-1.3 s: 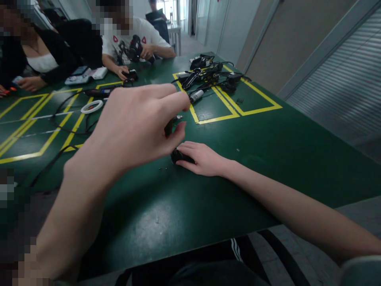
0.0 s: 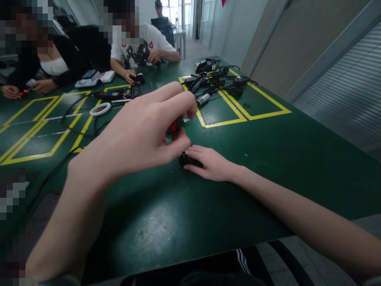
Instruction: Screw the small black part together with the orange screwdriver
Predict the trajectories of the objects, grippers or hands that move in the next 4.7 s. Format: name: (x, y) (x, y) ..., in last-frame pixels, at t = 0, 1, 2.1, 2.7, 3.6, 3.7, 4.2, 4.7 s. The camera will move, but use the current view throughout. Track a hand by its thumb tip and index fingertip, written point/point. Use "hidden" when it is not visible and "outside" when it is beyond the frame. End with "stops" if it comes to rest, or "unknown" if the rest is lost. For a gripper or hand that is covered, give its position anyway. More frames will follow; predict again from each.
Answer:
orange and black screwdriver: (175, 126) (169, 122) (169, 124) (171, 122) (173, 126) (172, 126) (173, 126) (178, 127)
left hand: (180, 128)/(187, 125) (180, 126)/(182, 126) (184, 122)/(181, 117) (183, 119)/(193, 122) (180, 123)/(195, 125) (181, 123)/(195, 126) (182, 123)/(197, 123) (183, 124)/(206, 109)
right hand: (182, 167)/(179, 160) (182, 168)/(174, 151) (187, 167)/(183, 160) stops

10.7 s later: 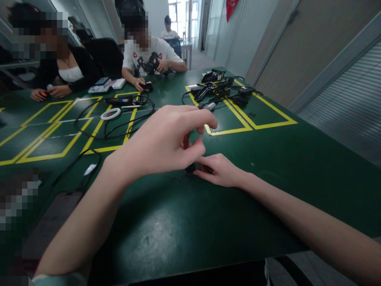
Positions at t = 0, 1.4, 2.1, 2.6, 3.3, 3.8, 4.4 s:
orange and black screwdriver: (186, 140) (190, 139) (189, 138) (189, 137) (189, 136) (182, 134) (179, 130)
left hand: (197, 138)/(212, 137) (199, 137)/(216, 131) (201, 137)/(214, 133) (198, 136)/(216, 133) (200, 133)/(208, 142) (194, 115)/(214, 121) (190, 83)/(176, 123)

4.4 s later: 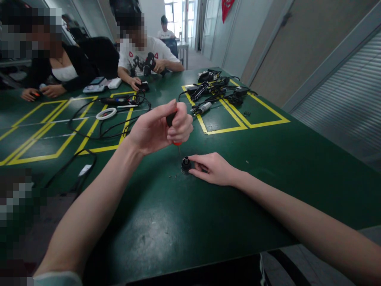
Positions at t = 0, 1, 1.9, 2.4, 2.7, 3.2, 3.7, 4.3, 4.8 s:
orange and black screwdriver: (174, 129) (171, 139) (168, 138) (174, 137) (174, 137) (177, 136) (173, 135) (172, 142) (172, 138)
left hand: (184, 82)/(171, 122) (177, 158)/(183, 154) (185, 161)/(180, 157) (186, 161)/(180, 160) (187, 163)/(182, 157) (185, 159)/(183, 158) (185, 159)/(187, 151) (190, 163)/(182, 159) (185, 161)/(181, 159)
right hand: (189, 172)/(183, 163) (184, 179)/(182, 171) (185, 177)/(186, 175) stops

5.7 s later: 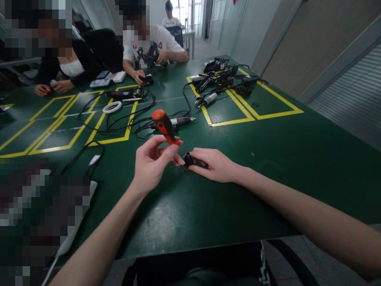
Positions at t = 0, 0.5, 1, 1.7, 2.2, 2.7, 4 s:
orange and black screwdriver: (166, 130) (162, 140) (169, 123) (168, 121) (173, 116) (181, 115) (181, 128)
left hand: (182, 145)/(178, 143) (187, 142)/(170, 154) (191, 125)/(189, 133) (191, 117)/(186, 115) (190, 120)/(188, 109) (195, 125)/(193, 88) (193, 135)/(203, 137)

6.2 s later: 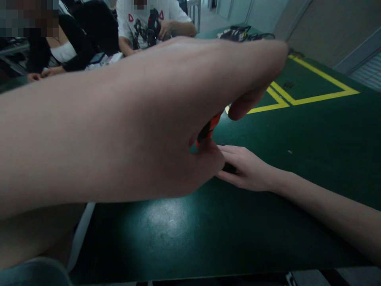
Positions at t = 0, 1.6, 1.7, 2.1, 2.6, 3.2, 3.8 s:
orange and black screwdriver: (208, 130) hidden (201, 122) (203, 124) (205, 127) (203, 123) (214, 112)

